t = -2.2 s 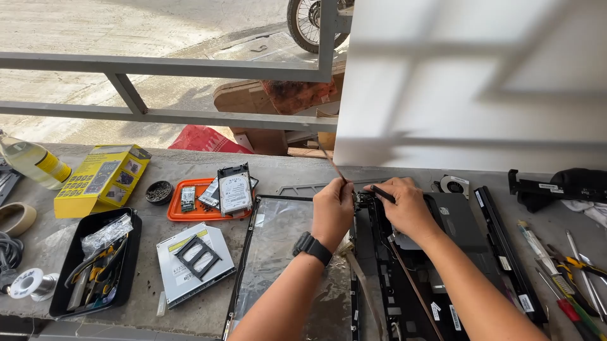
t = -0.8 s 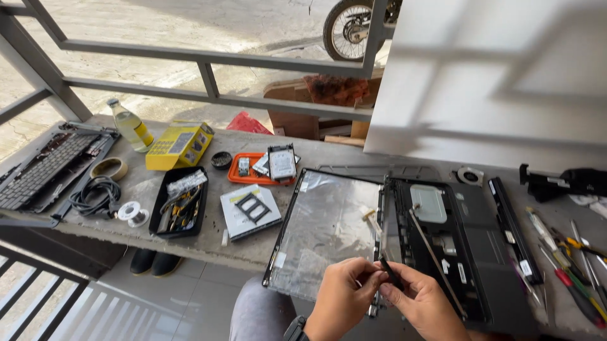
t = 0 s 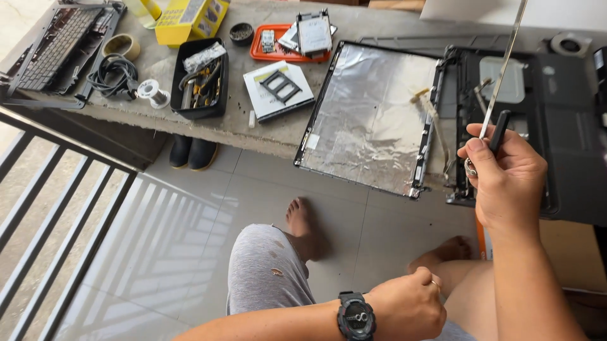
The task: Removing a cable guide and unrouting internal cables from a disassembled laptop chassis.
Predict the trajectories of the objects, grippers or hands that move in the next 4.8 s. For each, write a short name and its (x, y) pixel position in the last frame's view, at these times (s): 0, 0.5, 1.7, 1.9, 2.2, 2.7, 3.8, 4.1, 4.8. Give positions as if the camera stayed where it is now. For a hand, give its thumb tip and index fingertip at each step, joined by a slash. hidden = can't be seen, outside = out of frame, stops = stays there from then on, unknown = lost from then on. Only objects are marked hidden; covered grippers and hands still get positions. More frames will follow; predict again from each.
long metal hinge bracket: (500, 80) (452, 98) (577, 67) (581, 66) (493, 139) (415, 78) (394, 74) (389, 73) (383, 76)
black-handled screwdriver: (497, 137) (473, 172) (560, 142) (562, 140) (542, 134) (439, 141) (436, 143) (419, 143) (422, 147)
left hand: (426, 314)/(420, 316) (424, 308)/(423, 303) (448, 262)/(445, 273) (468, 252)/(460, 263) (467, 277)/(473, 279) (435, 126)/(438, 121) (406, 124)/(411, 126) (399, 125)/(407, 121) (403, 129)/(405, 117)
right hand: (472, 140)/(471, 132) (458, 172)/(455, 162) (541, 141)/(534, 134) (542, 138)/(536, 131) (526, 135)/(522, 126) (423, 141)/(424, 147) (412, 149)/(412, 139) (402, 155)/(405, 140) (406, 154)/(408, 141)

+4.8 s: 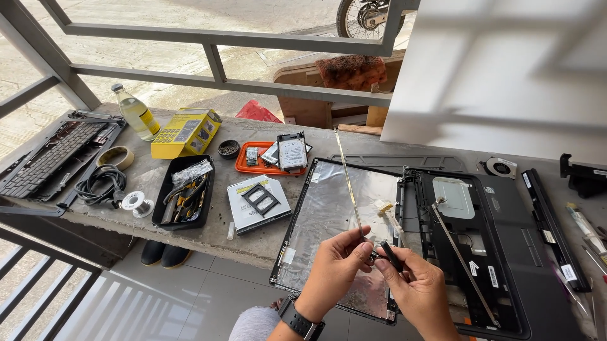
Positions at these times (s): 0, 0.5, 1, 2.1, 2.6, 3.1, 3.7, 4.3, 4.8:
long metal hinge bracket: (351, 193) (350, 190) (349, 191) (352, 192) (343, 189) (340, 192) (340, 204) (348, 226) (375, 231)
black-handled screwdriver: (393, 258) (391, 260) (390, 261) (390, 262) (385, 263) (381, 264) (384, 262) (426, 242) (460, 234)
left hand: (372, 244)/(373, 229) (371, 244)/(373, 229) (371, 245)/(373, 229) (371, 244)/(375, 230) (368, 243)/(376, 228) (369, 244)/(376, 234) (368, 242)/(375, 236) (337, 221)/(341, 227) (317, 213)/(321, 215)
right hand: (379, 265)/(379, 251) (376, 268)/(380, 255) (375, 268)/(379, 257) (377, 266)/(374, 255) (373, 271)/(377, 254) (371, 272)/(375, 257) (372, 271)/(378, 257) (418, 254)/(408, 248) (456, 239)/(440, 245)

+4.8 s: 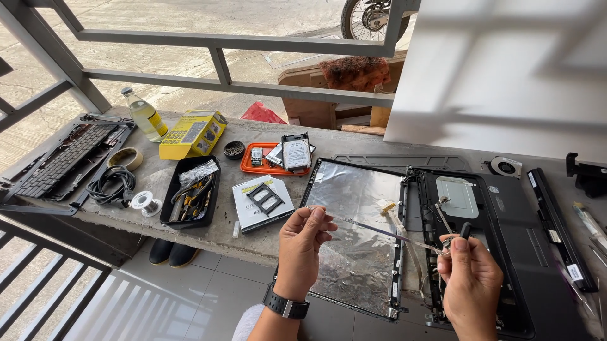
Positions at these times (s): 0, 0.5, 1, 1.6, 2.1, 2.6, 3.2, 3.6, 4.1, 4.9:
long metal hinge bracket: (377, 230) (374, 225) (370, 223) (369, 221) (357, 219) (348, 220) (347, 220) (355, 221) (408, 235) (473, 293)
black-handled screwdriver: (464, 234) (467, 233) (460, 238) (455, 240) (441, 238) (428, 236) (429, 237) (437, 237) (491, 234) (521, 253)
left hand: (320, 212)/(324, 214) (318, 211)/(319, 213) (314, 210)/(315, 212) (310, 209)/(311, 212) (298, 209)/(299, 212) (288, 212)/(289, 215) (289, 212)/(290, 215) (296, 213)/(293, 208) (347, 243)/(346, 244) outside/(440, 338)
right hand: (459, 238)/(443, 244) (463, 237)/(448, 234) (443, 242)/(446, 229) (437, 245)/(444, 227) (423, 243)/(433, 222) (411, 241)/(419, 221) (412, 241)/(421, 221) (422, 241)/(428, 221) (470, 233)/(477, 225) (504, 254)/(519, 235)

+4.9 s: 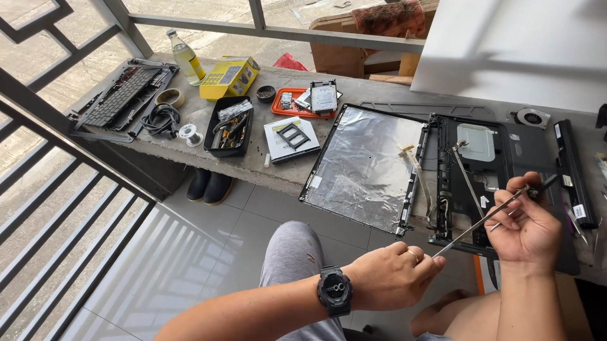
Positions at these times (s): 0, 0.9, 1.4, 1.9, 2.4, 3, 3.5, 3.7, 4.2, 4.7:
long metal hinge bracket: (479, 223) (464, 211) (460, 206) (464, 210) (478, 220) (464, 228) (447, 252) (427, 234) (314, 202) (308, 195)
black-handled screwdriver: (533, 193) (536, 194) (533, 191) (546, 198) (569, 212) (563, 214) (517, 202) (492, 194) (430, 200) (425, 200)
left hand: (433, 274)/(443, 255) (284, 254)/(283, 238) (286, 297)/(286, 301) (285, 280)/(280, 281) (389, 319)/(378, 321) (488, 317)/(483, 331) (390, 267)/(400, 270) (392, 259)/(407, 268) (304, 240)/(316, 238) (300, 237)/(313, 232)
right hand: (516, 194)/(533, 177) (517, 191)/(536, 182) (513, 189)/(529, 181) (524, 196)/(540, 186) (550, 208)/(564, 198) (543, 209)/(559, 202) (492, 206)/(502, 193) (464, 198)/(472, 187) (409, 194)/(409, 213) (405, 193)/(396, 216)

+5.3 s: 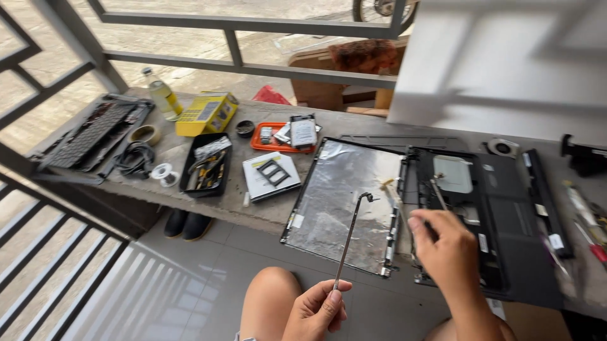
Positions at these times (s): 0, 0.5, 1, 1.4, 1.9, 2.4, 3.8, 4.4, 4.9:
long metal hinge bracket: (348, 242) (367, 250) (382, 272) (385, 305) (397, 307) (435, 289) (402, 266) outside (445, 301)
long metal hinge bracket: (442, 201) (449, 210) (480, 236) (459, 285) (472, 318) (473, 311) outside outside outside
black-handled screwdriver: (430, 230) (453, 220) (503, 265) (480, 320) outside outside outside outside outside
left hand: (337, 293)/(349, 287) (356, 303)/(368, 297) (358, 306)/(370, 310) (342, 306)/(343, 309) (357, 278)/(355, 267) outside/(424, 323) (377, 315)/(384, 296) outside outside
right hand: (417, 221)/(417, 216) (458, 229)/(462, 219) (483, 269)/(476, 270) (452, 322)/(444, 306) outside outside outside/(420, 338) outside outside

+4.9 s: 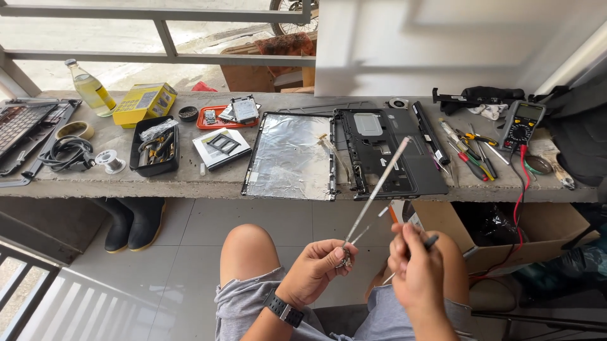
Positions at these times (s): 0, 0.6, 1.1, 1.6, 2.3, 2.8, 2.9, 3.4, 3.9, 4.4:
long metal hinge bracket: (374, 196) (371, 205) (342, 200) (343, 209) (346, 211) (350, 214) (348, 216) (352, 214) (349, 211) (318, 193)
long metal hinge bracket: (370, 227) (410, 210) (421, 208) (392, 211) (393, 209) (405, 210) (404, 213) (406, 210) (411, 208) (431, 209)
black-handled screwdriver: (423, 247) (401, 258) (415, 253) (407, 255) (407, 256) (410, 257) (409, 257) (410, 255) (416, 253) (436, 253)
left hand: (344, 252)/(356, 253) (365, 263)/(378, 264) (351, 248)/(358, 234) (350, 253)/(359, 247) (355, 258)/(362, 247) (357, 259)/(367, 253) (358, 261)/(368, 255) (360, 260)/(368, 253) (357, 256)/(362, 249) (328, 232)/(329, 222)
right hand: (404, 225)/(389, 229) (384, 248)/(380, 251) (404, 242)/(396, 242) (391, 248)/(383, 234) (390, 247)/(383, 239) (398, 243)/(385, 239) (397, 244)/(384, 239) (394, 246)/(380, 240) (402, 242)/(389, 234) (424, 237)/(412, 229)

